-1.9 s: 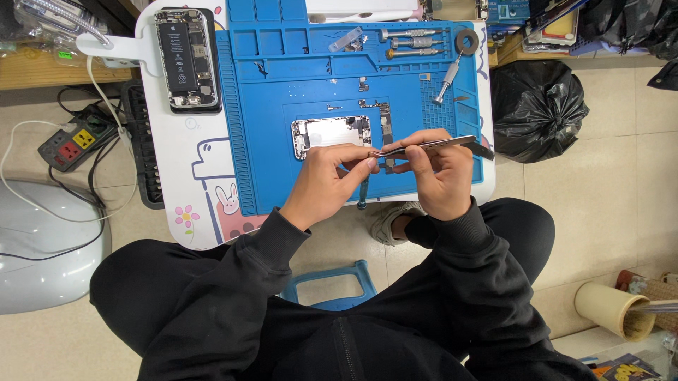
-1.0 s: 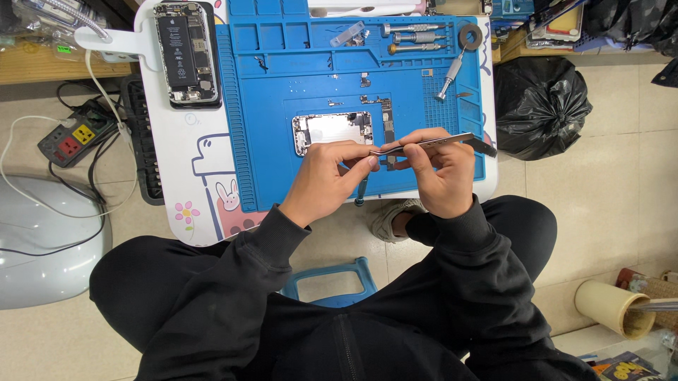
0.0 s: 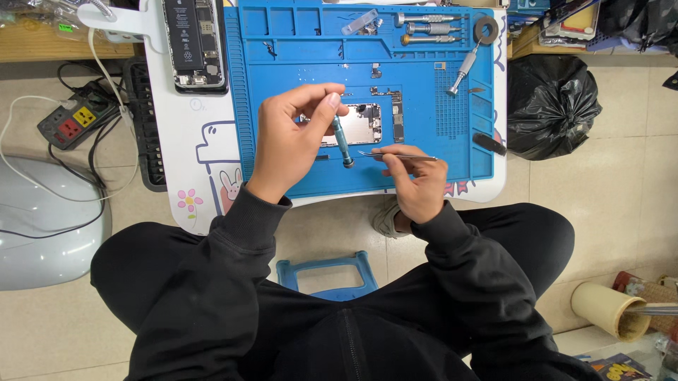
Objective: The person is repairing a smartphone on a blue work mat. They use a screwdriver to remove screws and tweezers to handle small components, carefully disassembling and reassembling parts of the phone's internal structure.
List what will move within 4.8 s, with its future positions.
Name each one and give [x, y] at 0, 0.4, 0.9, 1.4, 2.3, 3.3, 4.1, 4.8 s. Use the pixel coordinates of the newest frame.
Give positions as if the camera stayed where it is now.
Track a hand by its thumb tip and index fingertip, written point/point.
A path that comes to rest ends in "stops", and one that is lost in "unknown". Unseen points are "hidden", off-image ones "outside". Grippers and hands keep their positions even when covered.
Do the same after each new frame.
metal curved tweezers: [400, 157] [386, 164] [384, 167] [384, 167] [466, 124] [434, 123] [414, 123] [416, 124]
light blue precision screwdriver: [340, 138] [342, 134] [343, 135] [343, 135] [350, 130] [281, 155] [295, 155] hidden
left hand: [336, 97]/[347, 88] [336, 93]/[345, 86] [338, 96]/[348, 88] [338, 97]/[348, 88] [340, 92]/[347, 82] [360, 127]/[364, 124] [361, 144]/[370, 129] [367, 128]/[364, 116]
right hand: [385, 153]/[381, 152] [371, 163]/[368, 159] [369, 164]/[364, 158] [369, 164]/[363, 158] [457, 111]/[455, 100] [424, 112]/[417, 113] [399, 116]/[398, 116] [398, 119]/[395, 113]

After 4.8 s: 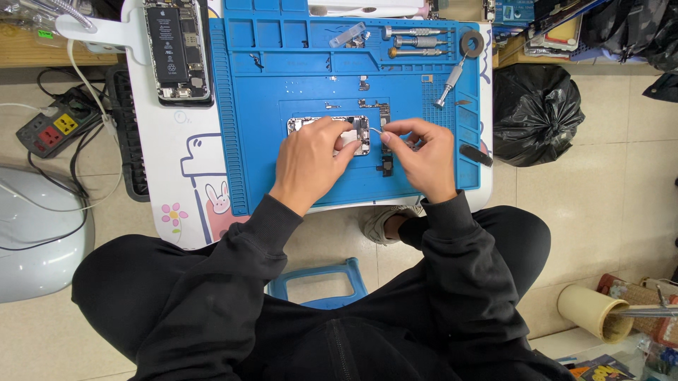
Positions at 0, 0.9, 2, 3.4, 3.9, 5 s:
metal curved tweezers: [403, 138] [406, 139] [399, 149] [383, 170] [380, 170] [377, 169]
small metal bracket: hidden hidden [355, 145] [340, 165] stops
left hand: [353, 141]/[351, 129] [351, 134]/[356, 135] [346, 147]/[353, 145] [327, 162]/[327, 170] [325, 161]/[323, 173] [325, 163]/[322, 174]
right hand: [384, 132]/[382, 126] [382, 133]/[383, 126] [377, 145]/[374, 139] [371, 163]/[365, 157] [370, 166]/[363, 161] [367, 165]/[359, 160]

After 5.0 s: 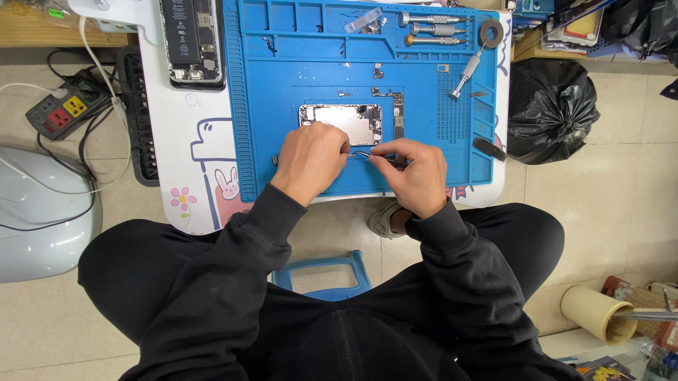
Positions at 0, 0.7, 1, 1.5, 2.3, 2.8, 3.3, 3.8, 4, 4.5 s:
metal curved tweezers: [390, 160] [454, 127] [452, 126] [460, 139] hidden hidden hidden hidden hidden hidden
light blue precision screwdriver: [275, 160] [300, 150] [313, 145] [337, 136] [429, 124] [429, 127] [440, 102] [428, 100] [416, 110] [407, 121]
left hand: [336, 152]/[333, 163] [343, 107]/[356, 107] [325, 80]/[355, 77] [313, 82]/[351, 65] [383, 122]/[390, 108] [379, 119]/[384, 119] [286, 71]/[327, 77] [365, 137]/[352, 140] [367, 147]/[371, 132] [362, 144]/[370, 136]
right hand: [379, 155]/[371, 150] [446, 117]/[450, 101] [454, 129]/[454, 117] [399, 135]/[390, 125] [450, 122]/[441, 119] [449, 123]/[446, 121] [426, 93]/[429, 96] [416, 96]/[430, 89] [400, 105]/[410, 97] [395, 119]/[399, 110]

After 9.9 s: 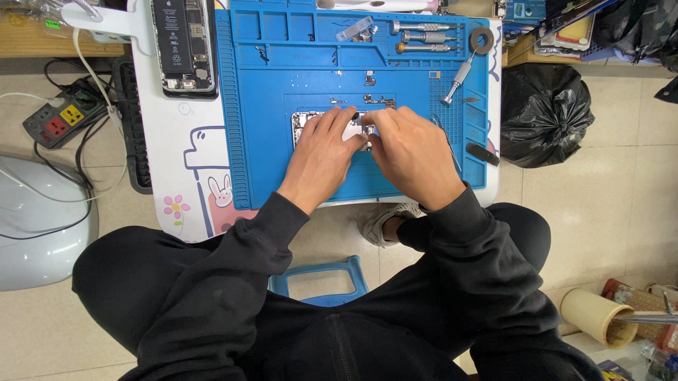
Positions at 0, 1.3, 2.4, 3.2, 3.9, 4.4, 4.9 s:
light blue precision screwdriver: [368, 124] [376, 128] [385, 135] [384, 136] [389, 136] [409, 128] [413, 149]
left hand: [348, 148]/[361, 142] [346, 149]/[361, 141] [346, 148]/[361, 142] [346, 149]/[360, 143] [344, 149]/[361, 141] [344, 148]/[357, 137] [301, 155]/[301, 155]
right hand: [373, 132]/[368, 121] [378, 130]/[377, 121] [382, 140]/[377, 126] [382, 141]/[377, 130] [380, 140]/[378, 125] [392, 126]/[401, 115] [400, 140]/[409, 144]

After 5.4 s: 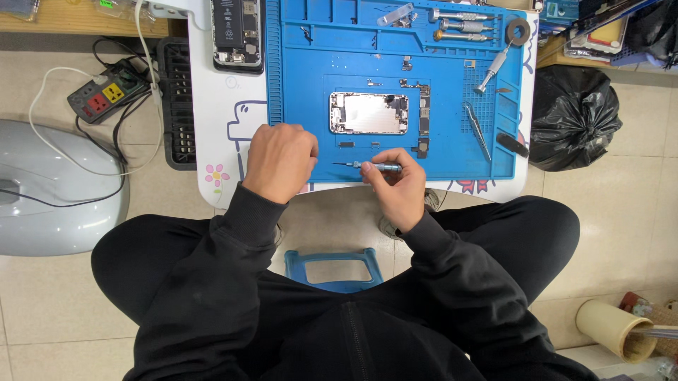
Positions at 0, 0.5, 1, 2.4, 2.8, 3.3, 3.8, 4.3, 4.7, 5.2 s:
light blue precision screwdriver: [373, 166] [364, 163] [362, 164] [365, 162] [363, 162] [364, 162] [365, 162] [368, 160] [392, 146] [446, 104]
left hand: [308, 156]/[308, 163] [310, 147]/[306, 159] [315, 143]/[306, 156] [320, 150]/[312, 153] [321, 145]/[310, 152] [321, 145]/[312, 152] [320, 147]/[312, 152] [320, 145]/[311, 151] [324, 133]/[316, 143] [382, 137]/[387, 129]
right hand: [363, 163]/[372, 161] [362, 159]/[363, 156] [361, 158]/[360, 157] [360, 159]/[361, 155] [359, 158]/[361, 156] [359, 158]/[361, 156] [363, 158]/[363, 157] [366, 155]/[365, 155] [383, 143]/[392, 136] [445, 89]/[440, 99]

